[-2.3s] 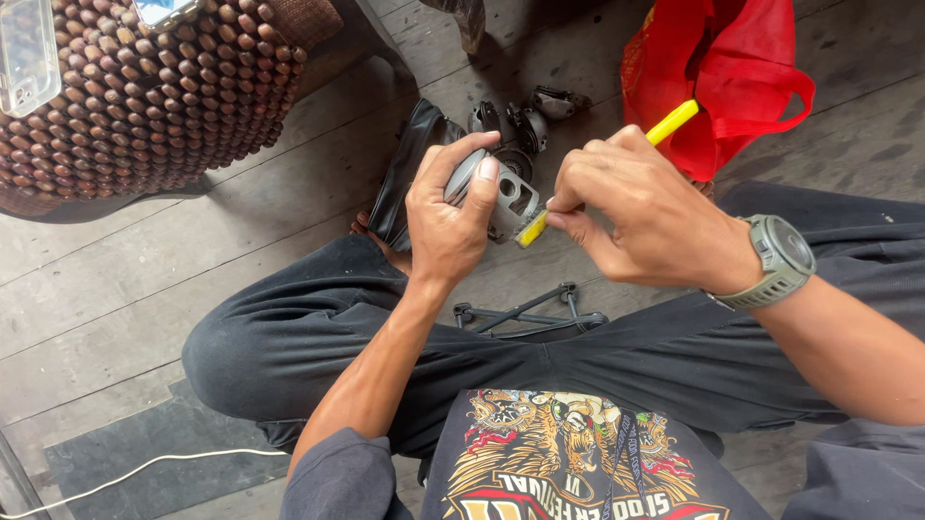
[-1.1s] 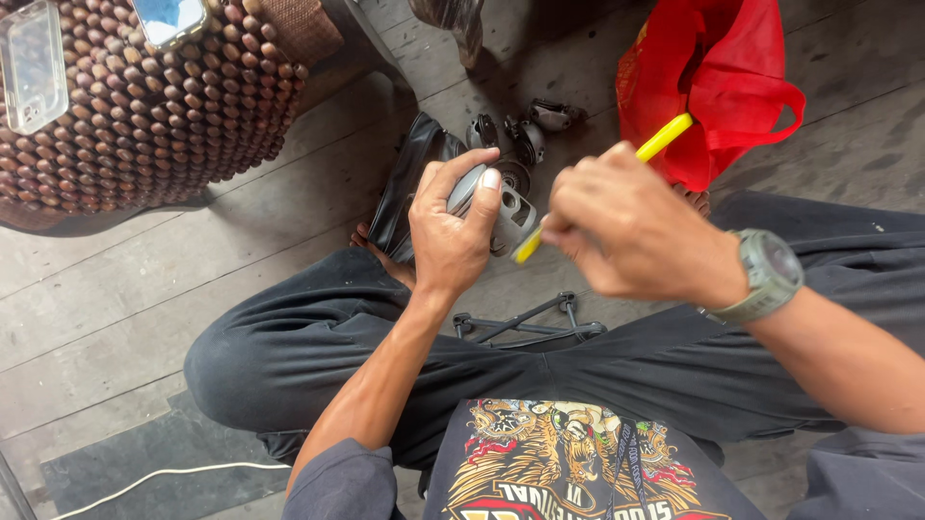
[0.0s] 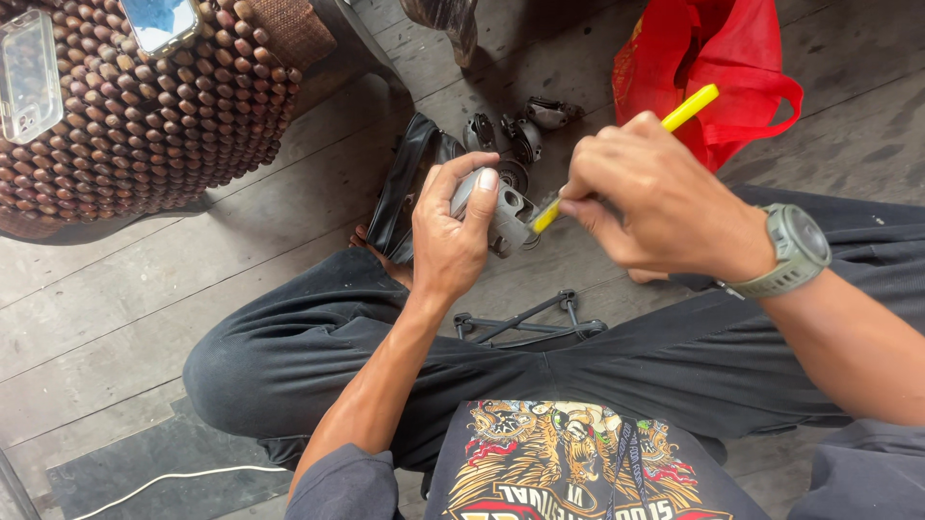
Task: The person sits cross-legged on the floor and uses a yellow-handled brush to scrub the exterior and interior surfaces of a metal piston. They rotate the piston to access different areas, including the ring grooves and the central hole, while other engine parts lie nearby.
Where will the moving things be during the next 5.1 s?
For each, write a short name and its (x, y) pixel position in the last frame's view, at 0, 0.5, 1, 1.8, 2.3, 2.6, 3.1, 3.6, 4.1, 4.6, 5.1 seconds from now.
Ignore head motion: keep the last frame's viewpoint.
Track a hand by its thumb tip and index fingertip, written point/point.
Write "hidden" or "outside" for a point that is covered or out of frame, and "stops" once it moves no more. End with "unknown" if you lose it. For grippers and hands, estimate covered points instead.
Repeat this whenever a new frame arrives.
yellow-handled brush: (624, 159) (599, 192) (621, 165) (624, 164) (603, 188) (601, 188) (624, 167) (597, 199) (621, 167) (607, 175) (589, 198)
right hand: (565, 203)/(589, 201) (544, 237)/(568, 242) (563, 207)/(581, 211) (561, 200)/(586, 207) (541, 228)/(567, 232) (539, 230)/(565, 234) (564, 205)/(577, 213) (541, 232)/(564, 250) (563, 204)/(584, 211) (544, 222)/(571, 226) (537, 237)/(558, 251)

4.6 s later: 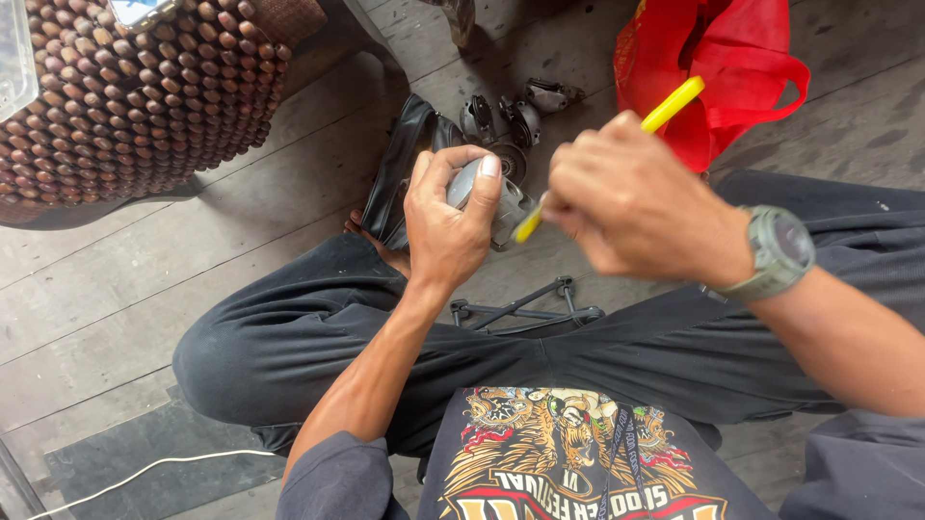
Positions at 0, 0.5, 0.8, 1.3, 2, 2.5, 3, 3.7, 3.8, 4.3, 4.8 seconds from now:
yellow-handled brush: (608, 159) (589, 182) (590, 184) (661, 109) (614, 153) (620, 141) (610, 148) (608, 157) (596, 168) (617, 143) (658, 111)
right hand: (542, 207)/(570, 211) (535, 223)/(557, 237) (531, 227)/(560, 239) (586, 150)/(610, 154) (544, 201)/(569, 196) (544, 185)/(573, 181) (535, 195)/(565, 192) (529, 203)/(565, 201) (524, 216)/(560, 216) (544, 184)/(576, 185) (551, 153)/(591, 157)

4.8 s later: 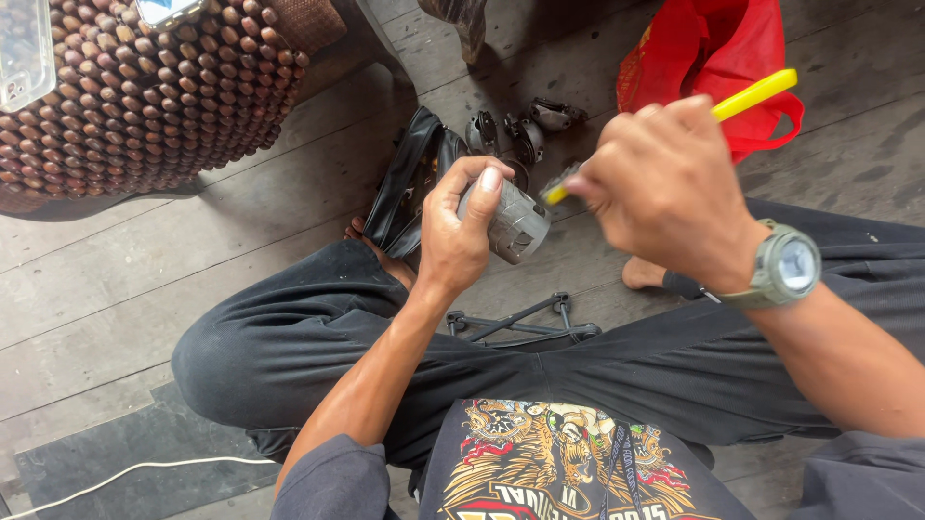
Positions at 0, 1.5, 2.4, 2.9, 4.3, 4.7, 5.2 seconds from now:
yellow-handled brush: (669, 137) (618, 170) (631, 158) (653, 151) (623, 161) (623, 170) (669, 130)
right hand: (563, 172)/(602, 178) (543, 205)/(568, 207) (553, 191)/(583, 193) (559, 180)/(591, 184) (547, 198)/(572, 188) (540, 211)/(567, 207) (590, 151)/(620, 154)

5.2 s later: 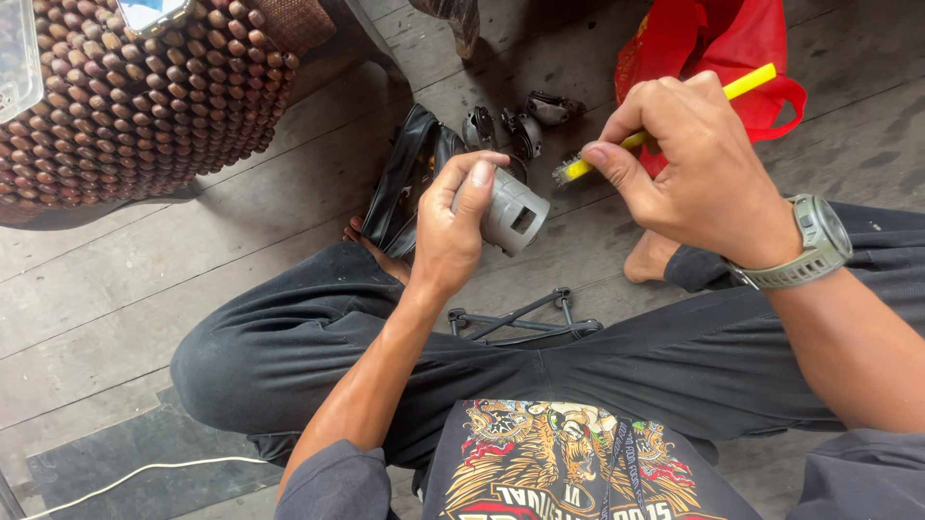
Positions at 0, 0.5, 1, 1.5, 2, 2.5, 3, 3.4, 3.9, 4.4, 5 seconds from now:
yellow-handled brush: (665, 124) (618, 174) (638, 151) (636, 156) (668, 128) (613, 179) (637, 157) (602, 184) (618, 165) (610, 175) (598, 189)
right hand: (585, 148)/(615, 150) (542, 218)/(570, 216) (550, 195)/(583, 191) (546, 206)/(576, 200) (568, 167)/(602, 166) (528, 227)/(561, 223) (547, 205)/(578, 201) (521, 233)/(550, 227) (532, 211)/(562, 210) (526, 230)/(557, 224) (519, 241)/(549, 233)

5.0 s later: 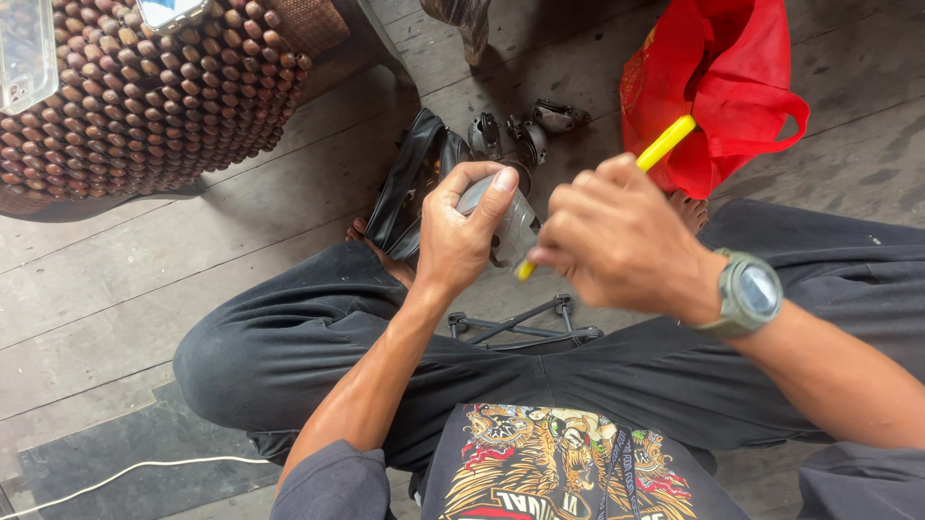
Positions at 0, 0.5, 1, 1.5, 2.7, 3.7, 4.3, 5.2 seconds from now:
yellow-handled brush: (606, 196) (619, 187) (629, 171) (600, 210) (628, 177) (678, 148) (612, 197) (601, 210)
left hand: (511, 176)/(510, 182) (514, 181)/(515, 187) (518, 185)/(520, 195) (515, 184)/(517, 192) (514, 179)/(512, 194) (479, 191)/(524, 180) (483, 168)/(526, 190) (504, 172)/(511, 197)
right hand: (526, 246)/(556, 239) (531, 234)/(569, 233) (542, 216)/(571, 211) (524, 259)/(558, 256) (541, 217)/(571, 215) (589, 173)/(620, 180) (536, 235)/(560, 234) (519, 254)/(551, 254)

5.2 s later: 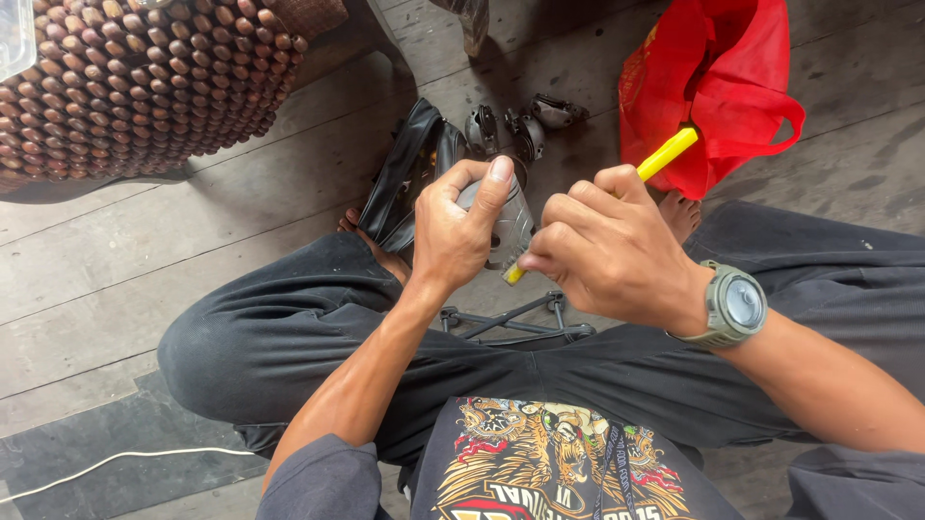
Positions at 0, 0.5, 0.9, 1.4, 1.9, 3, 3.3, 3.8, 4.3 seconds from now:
yellow-handled brush: (601, 205) (636, 163) (618, 180) (627, 166) (590, 204) (625, 170) (629, 168) (656, 161) (603, 202)
left hand: (505, 164)/(510, 190) (494, 170)/(509, 194) (509, 172)/(512, 188) (509, 176)/(509, 189) (506, 175)/(509, 190) (502, 176)/(514, 187) (504, 181)/(519, 176) (484, 180)/(521, 156) (499, 168)/(517, 165)
right hand: (517, 247)/(550, 248) (545, 194)/(574, 199) (531, 224)/(557, 218) (540, 205)/(567, 204) (514, 252)/(541, 244) (535, 211)/(562, 208) (538, 201)/(564, 203) (568, 194)/(592, 188) (511, 249)/(544, 246)

